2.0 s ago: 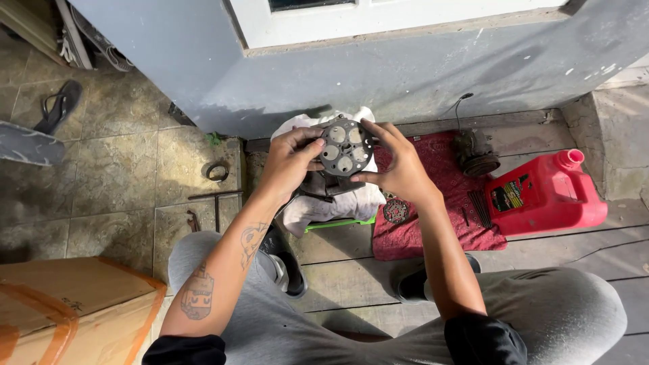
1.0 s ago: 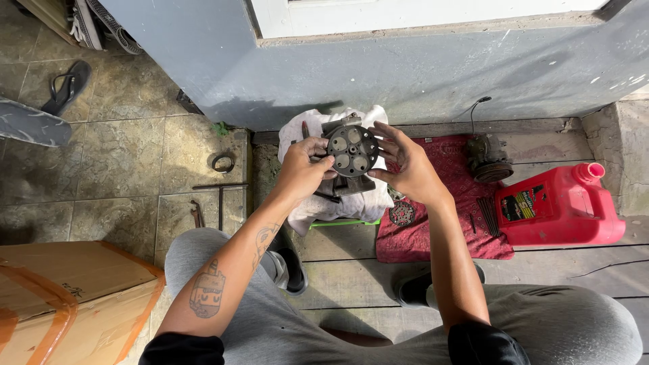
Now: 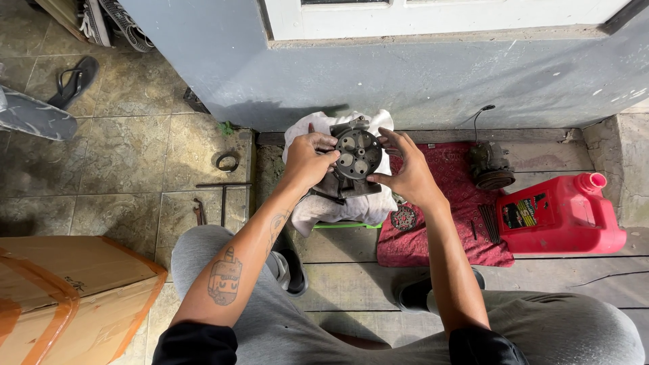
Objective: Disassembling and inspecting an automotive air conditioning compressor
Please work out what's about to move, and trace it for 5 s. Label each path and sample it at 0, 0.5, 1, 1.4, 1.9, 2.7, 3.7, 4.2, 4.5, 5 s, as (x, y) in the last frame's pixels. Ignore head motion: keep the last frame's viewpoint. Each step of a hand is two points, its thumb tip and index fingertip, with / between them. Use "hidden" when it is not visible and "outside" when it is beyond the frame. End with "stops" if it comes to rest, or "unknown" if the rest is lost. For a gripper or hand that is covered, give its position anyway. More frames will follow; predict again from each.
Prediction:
left hand: (335, 154)/(334, 143) (334, 157)/(335, 146) (331, 155)/(335, 145) (332, 159)/(333, 145) (333, 162)/(335, 149) (336, 165)/(330, 151) (335, 163)/(333, 164) (338, 165)/(337, 170) stops

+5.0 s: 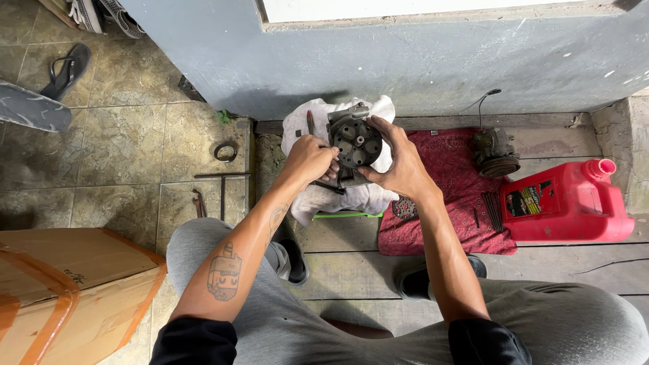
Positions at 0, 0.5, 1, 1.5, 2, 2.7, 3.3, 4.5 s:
left hand: (336, 152)/(338, 159) (333, 152)/(335, 160) (330, 149)/(325, 152) (330, 149)/(331, 147) (329, 148)/(328, 147) (332, 150)/(330, 151) (331, 148)/(331, 145) (332, 143)/(333, 142)
right hand: (362, 174)/(374, 117) (363, 176)/(374, 119) (361, 175)/(375, 119) (358, 173)/(374, 121) (355, 175)/(368, 119) (357, 184)/(365, 126) (351, 185)/(365, 126) (352, 177)/(377, 117)

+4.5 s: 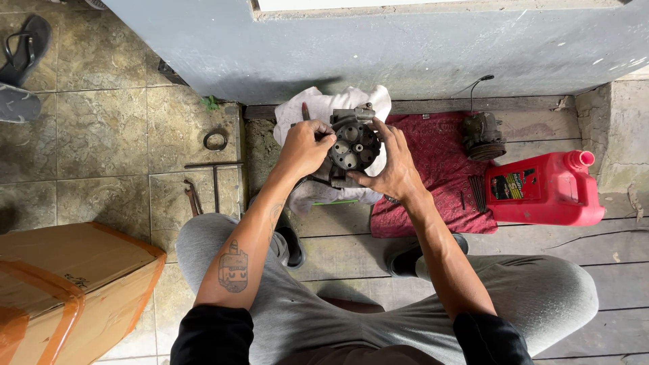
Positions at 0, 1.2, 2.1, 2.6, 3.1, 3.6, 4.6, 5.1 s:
left hand: (331, 142)/(332, 140) (330, 145)/(331, 140) (329, 150)/(328, 140) (328, 152)/(327, 142) (328, 151)/(323, 134) (326, 148)/(320, 130) (333, 146)/(321, 127) (337, 148)/(326, 125)
right hand: (352, 174)/(376, 118) (355, 176)/(372, 122) (351, 175)/(376, 118) (349, 175)/(379, 118) (351, 178)/(375, 122) (351, 169)/(371, 122) (367, 142)/(382, 123) (372, 144)/(376, 136)

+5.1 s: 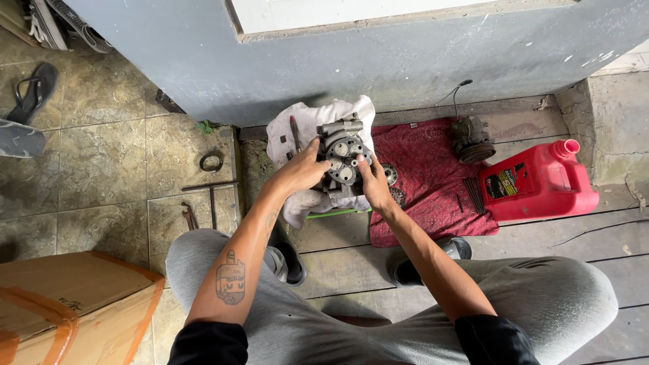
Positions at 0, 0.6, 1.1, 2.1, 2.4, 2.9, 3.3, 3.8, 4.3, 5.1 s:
grey metal compressor body with round cylinder block: (346, 159) (339, 151) (337, 148) (344, 150) (348, 148) (345, 138) (340, 140) (333, 149) (333, 157) (337, 156)
round perforated metal valve plate: (396, 198) (396, 198) (396, 198) (396, 198) (396, 198) (400, 181) (397, 187) (414, 171) (315, 118) (283, 156)
left hand: (325, 162)/(314, 143) (321, 151)/(310, 136) (324, 144)/(313, 130) (331, 144)/(325, 113) (332, 141)/(327, 112) (334, 134)/(327, 103) (330, 137)/(324, 106) (323, 142)/(318, 112) (322, 148)/(317, 119) (326, 146)/(319, 120)
right hand: (361, 158)/(365, 151) (351, 143)/(363, 141) (352, 138)/(356, 140) (408, 138)/(409, 136) (395, 188)/(403, 181) (387, 205)/(400, 181) (393, 208)/(403, 192) (420, 171)/(437, 171) (374, 99)/(378, 95) (370, 115)/(371, 112)

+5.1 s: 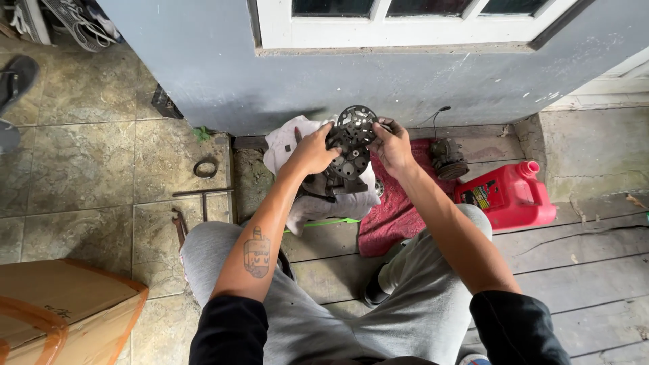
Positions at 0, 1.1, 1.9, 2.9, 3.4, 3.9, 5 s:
grey metal compressor body with round cylinder block: (347, 160) (379, 152) (390, 159) stops
round perforated metal valve plate: (358, 125) (370, 120) (379, 124) (386, 116) (384, 116) (385, 112) (383, 120)
stained white cloth: (320, 204) (320, 204) (320, 204) (324, 184) (330, 183) (334, 180) (345, 186)
left hand: (337, 151)/(328, 128) (334, 149)/(317, 128) (324, 131)/(316, 129) (289, 135)/(279, 141) (294, 130)/(278, 125) (323, 125)/(326, 111) (294, 118)/(288, 115)

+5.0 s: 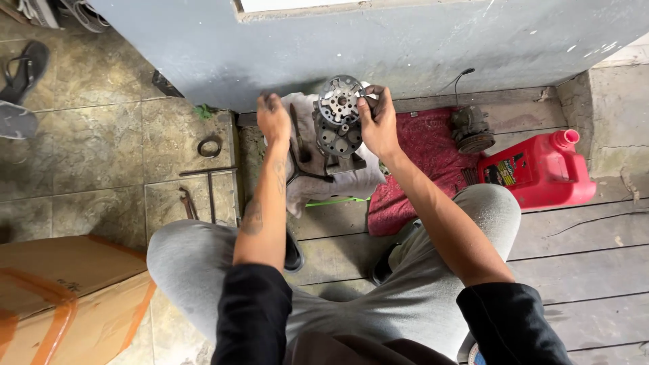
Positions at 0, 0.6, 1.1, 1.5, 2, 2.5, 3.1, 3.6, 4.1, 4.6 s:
grey metal compressor body with round cylinder block: (339, 139) (339, 139) (339, 139) (339, 139) (339, 139) (339, 139) (339, 139) (340, 163) (345, 162) (341, 156)
round perforated metal valve plate: (342, 100) (341, 102) (338, 99) (338, 105) (338, 122) (341, 127) (344, 127) (322, 111) (323, 108) (327, 107)
stained white cloth: (322, 170) (311, 174) (311, 170) (311, 173) (314, 183) (317, 196) stops
left hand: (276, 96)/(271, 92) (279, 188)/(304, 174) (281, 211)/(305, 195) (277, 211)/(301, 196) (278, 210)/(299, 198) (309, 230)/(328, 230) (328, 121)/(325, 116) (303, 111)/(306, 112) (303, 110)/(305, 110) (306, 106)/(307, 106)
right hand: (361, 98)/(364, 93) (360, 100)/(363, 94) (356, 97)/(360, 90) (357, 103)/(360, 97) (357, 118)/(360, 113) (361, 125)/(364, 120) (364, 123)/(364, 119) (361, 162)/(342, 141) (365, 192)/(345, 149) (349, 188)/(341, 139)

